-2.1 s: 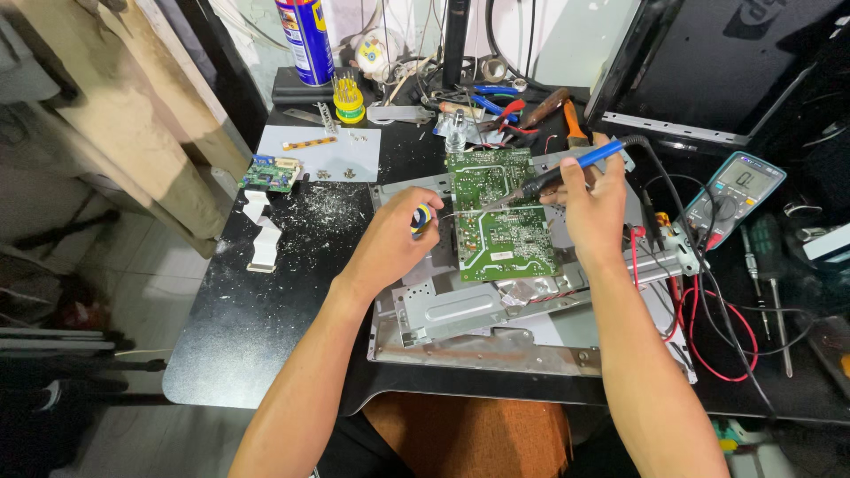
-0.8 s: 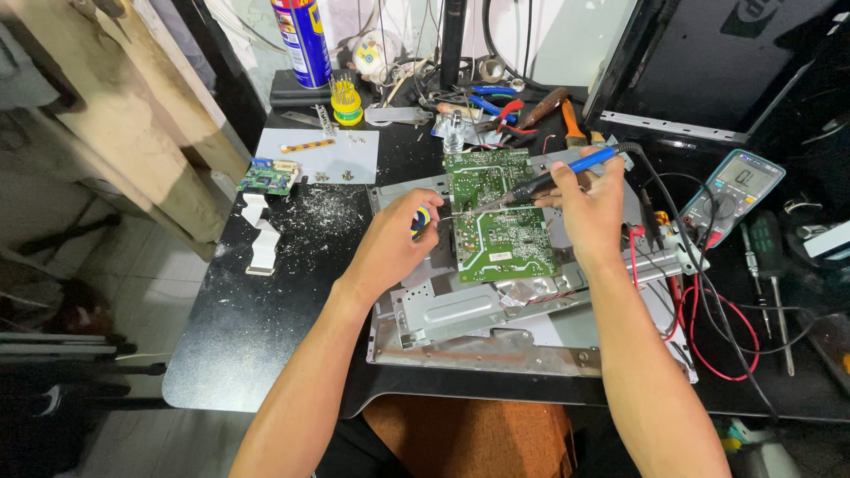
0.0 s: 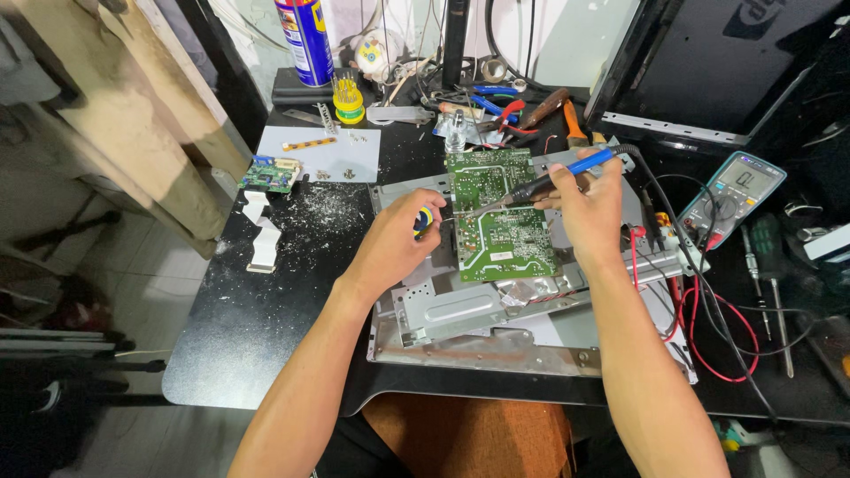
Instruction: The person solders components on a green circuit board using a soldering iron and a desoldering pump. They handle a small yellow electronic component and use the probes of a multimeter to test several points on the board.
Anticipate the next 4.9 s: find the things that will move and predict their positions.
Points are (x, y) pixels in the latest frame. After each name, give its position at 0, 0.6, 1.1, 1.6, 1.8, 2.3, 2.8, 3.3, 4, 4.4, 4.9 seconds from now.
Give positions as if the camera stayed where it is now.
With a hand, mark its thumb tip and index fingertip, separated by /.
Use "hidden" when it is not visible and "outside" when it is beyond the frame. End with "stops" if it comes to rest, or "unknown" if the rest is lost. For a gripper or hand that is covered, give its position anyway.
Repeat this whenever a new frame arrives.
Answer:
blue and yellow solder spool: (422, 220) (424, 222) (415, 213) (391, 203) (385, 200) (412, 207) (423, 207) (435, 207) (438, 208) (438, 209) (411, 198)
left hand: (437, 234)/(440, 205) (439, 232)/(441, 205) (428, 226)/(429, 198) (408, 200)/(409, 188) (401, 191)/(399, 184) (431, 205)/(436, 196) (441, 213)/(447, 205) (448, 216)/(451, 195) (452, 216)/(456, 196) (453, 217)/(455, 196) (426, 200)/(424, 185)

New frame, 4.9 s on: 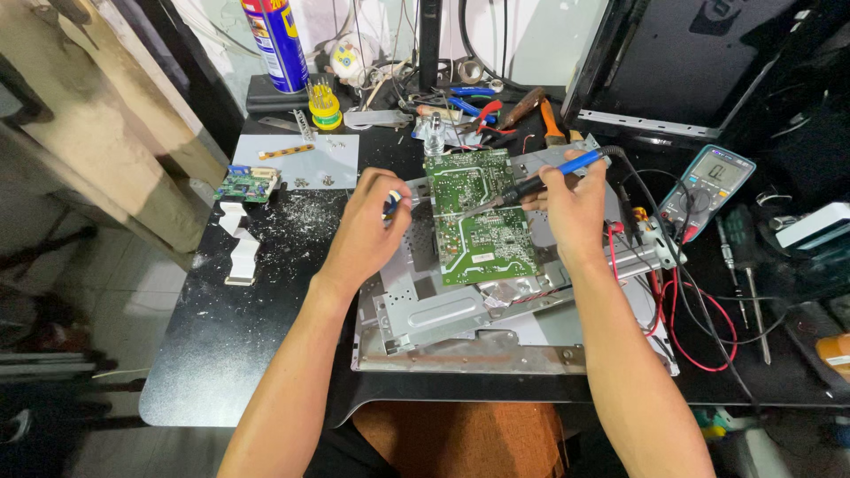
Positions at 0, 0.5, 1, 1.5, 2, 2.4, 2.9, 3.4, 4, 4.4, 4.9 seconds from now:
blue and yellow solder spool: (390, 204) (372, 203) (353, 201) (376, 204) (384, 213) stops
blue and silver desoldering pump: (338, 305) (338, 305) (338, 305) (338, 305) (338, 305) (350, 262) (309, 262) (370, 159) (367, 163) (356, 175) (357, 187)
left hand: (406, 205)/(404, 191) (355, 177)/(360, 169) (371, 190)/(380, 183) (394, 216)/(389, 187) (392, 216)/(382, 180) (364, 274)/(340, 249) (327, 235)/(318, 228) (349, 126)/(369, 114) (361, 146)/(353, 134) (348, 158)/(345, 144) (350, 165)/(348, 158)

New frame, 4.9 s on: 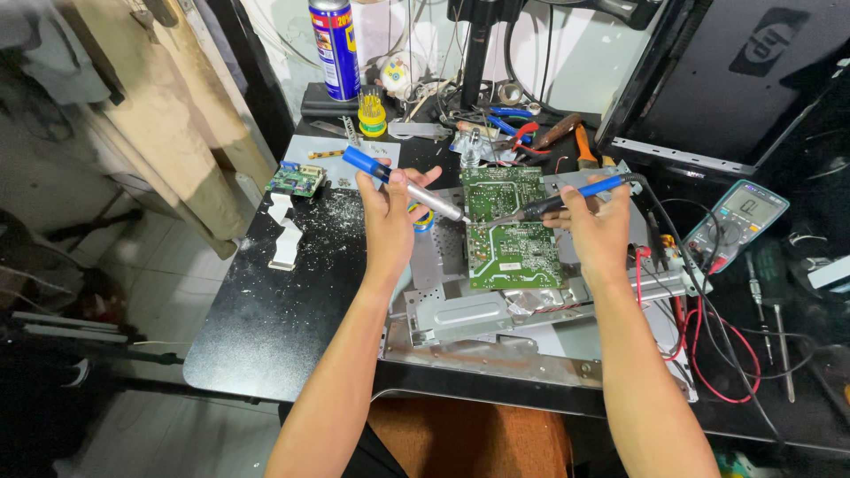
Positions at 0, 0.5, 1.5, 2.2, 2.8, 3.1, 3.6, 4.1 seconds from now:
blue-handled soldering iron: (558, 202) (556, 203) (556, 203) (583, 195) (582, 193) (585, 192) (581, 200) (573, 200)
blue and silver desoldering pump: (406, 186) (414, 188) (433, 191) (426, 188) (303, 182) (306, 177) (337, 179) (379, 169)
left hand: (395, 169)/(392, 163) (411, 178)/(405, 166) (443, 192)/(431, 177) (425, 181)/(410, 158) (274, 169)/(310, 179) (304, 173)/(324, 180) (340, 173)/(339, 161) (379, 167)/(366, 148)
right hand: (568, 189)/(593, 180) (567, 189)/(592, 183) (566, 190)/(593, 186) (600, 180)/(623, 190) (596, 179)/(622, 181) (597, 179)/(626, 181) (594, 186)/(620, 186) (589, 186)/(614, 187)

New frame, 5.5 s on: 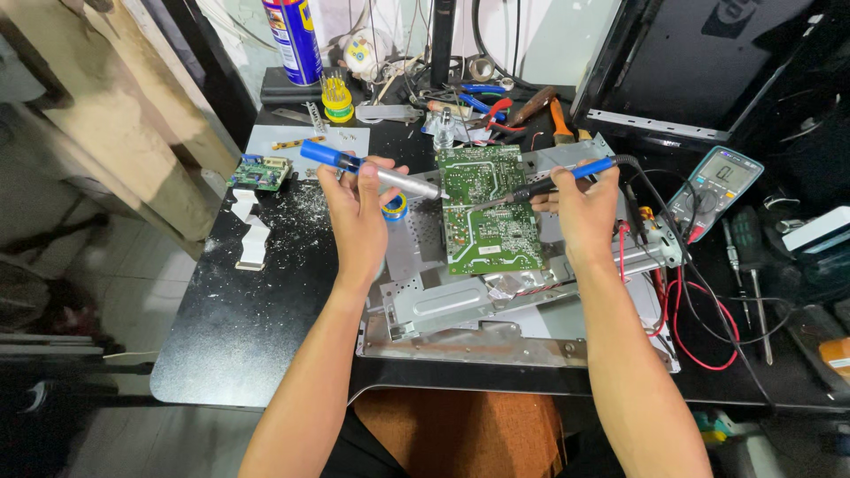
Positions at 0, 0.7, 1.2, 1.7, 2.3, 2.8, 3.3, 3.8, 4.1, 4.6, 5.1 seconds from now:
blue-handled soldering iron: (546, 185) (545, 186) (546, 186) (560, 178) (566, 172) (567, 172) (567, 170) (546, 175) (557, 156) (544, 151) (541, 151)
blue and silver desoldering pump: (372, 171) (403, 181) (427, 177) (424, 173) (234, 172) (240, 178) (237, 176) (269, 177) (324, 212) (340, 282) (347, 245)
left hand: (367, 166)/(360, 161) (407, 180)/(393, 164) (438, 187)/(420, 170) (435, 183)/(416, 162) (188, 165)/(235, 156) (201, 169)/(261, 174) (247, 168)/(264, 173) (258, 153)/(285, 155) (339, 174)/(333, 181) (353, 203)/(325, 193) (444, 227)/(433, 196)
right hand: (558, 168)/(583, 166) (559, 168)/(583, 167) (558, 169)/(585, 167) (578, 162)/(599, 167) (580, 158)/(605, 157) (580, 157)/(607, 155) (580, 158)/(607, 155) (559, 163)/(583, 152) (571, 155)/(568, 149) (510, 193)/(531, 159) (509, 195)/(529, 162)

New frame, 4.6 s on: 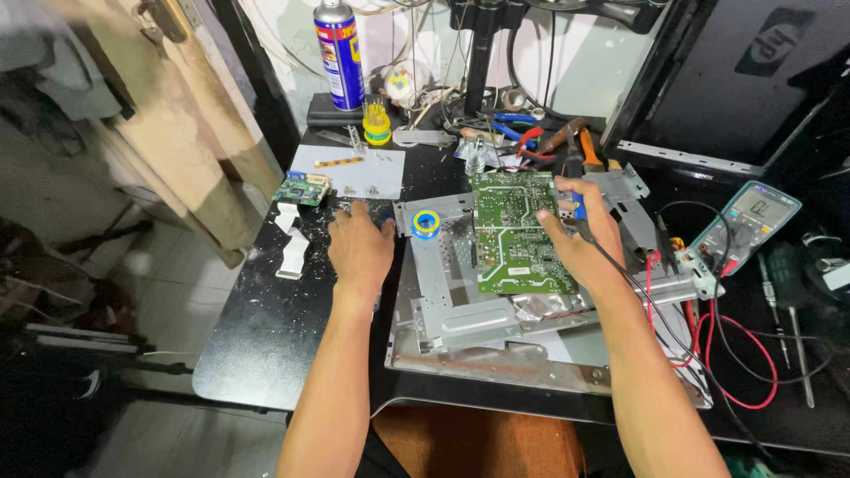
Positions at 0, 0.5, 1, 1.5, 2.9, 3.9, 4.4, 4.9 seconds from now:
blue-handled soldering iron: (575, 179) (572, 179) (582, 174) (622, 166) (605, 168) (582, 176) (580, 178) (617, 178)
blue and silver desoldering pump: (379, 292) (398, 255) stops
large green circuit board: (521, 234) (519, 235) (523, 226) (536, 199) (519, 167) (500, 182) (500, 182) (537, 182)
left hand: (389, 220)/(364, 209) (475, 247)/(466, 217) (489, 258)/(481, 205) (498, 253)/(485, 188) (483, 221)/(461, 176) (475, 226)/(482, 205) (468, 221)/(482, 208) (422, 191)/(437, 179)
right hand: (541, 218)/(562, 187) (539, 220)/(561, 189) (538, 217)/(565, 184) (603, 202)/(610, 181) (502, 251)/(554, 212) (498, 272)/(544, 222) (495, 274)/(544, 225) (518, 252)/(569, 213)

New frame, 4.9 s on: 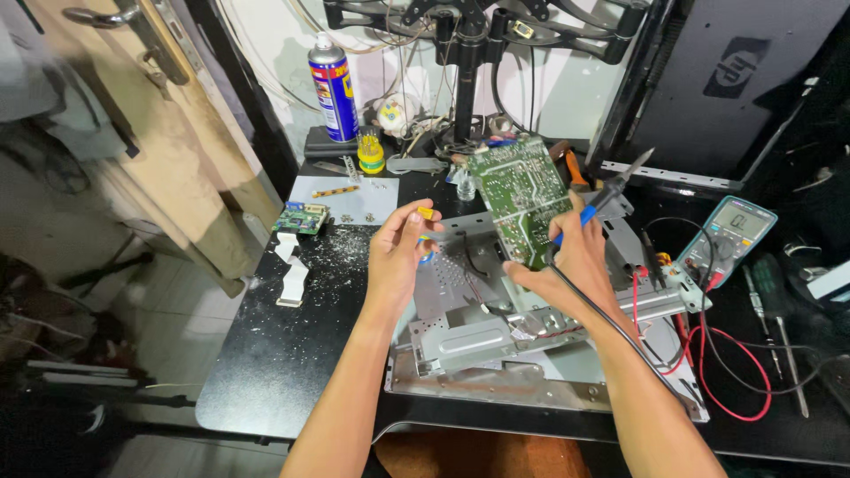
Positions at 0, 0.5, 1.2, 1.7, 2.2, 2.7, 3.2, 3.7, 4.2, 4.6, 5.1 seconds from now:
blue-handled soldering iron: (602, 197) (580, 224) (591, 181) outside outside outside outside outside outside outside hidden
large green circuit board: (525, 203) (517, 246) (511, 258) (831, 247) stops
small yellow electronic component: (425, 212) (426, 210) (440, 214) (662, 224) outside outside outside outside outside outside (773, 251)
left hand: (417, 215)/(431, 204) (416, 215)/(424, 207) (440, 218)/(448, 213) (671, 233)/(669, 218) outside outside outside outside outside outside (756, 259)/(755, 252)
right hand: (511, 270)/(558, 232) (505, 302)/(543, 258) (533, 233)/(552, 216) outside outside outside outside outside outside outside (785, 264)/(778, 249)

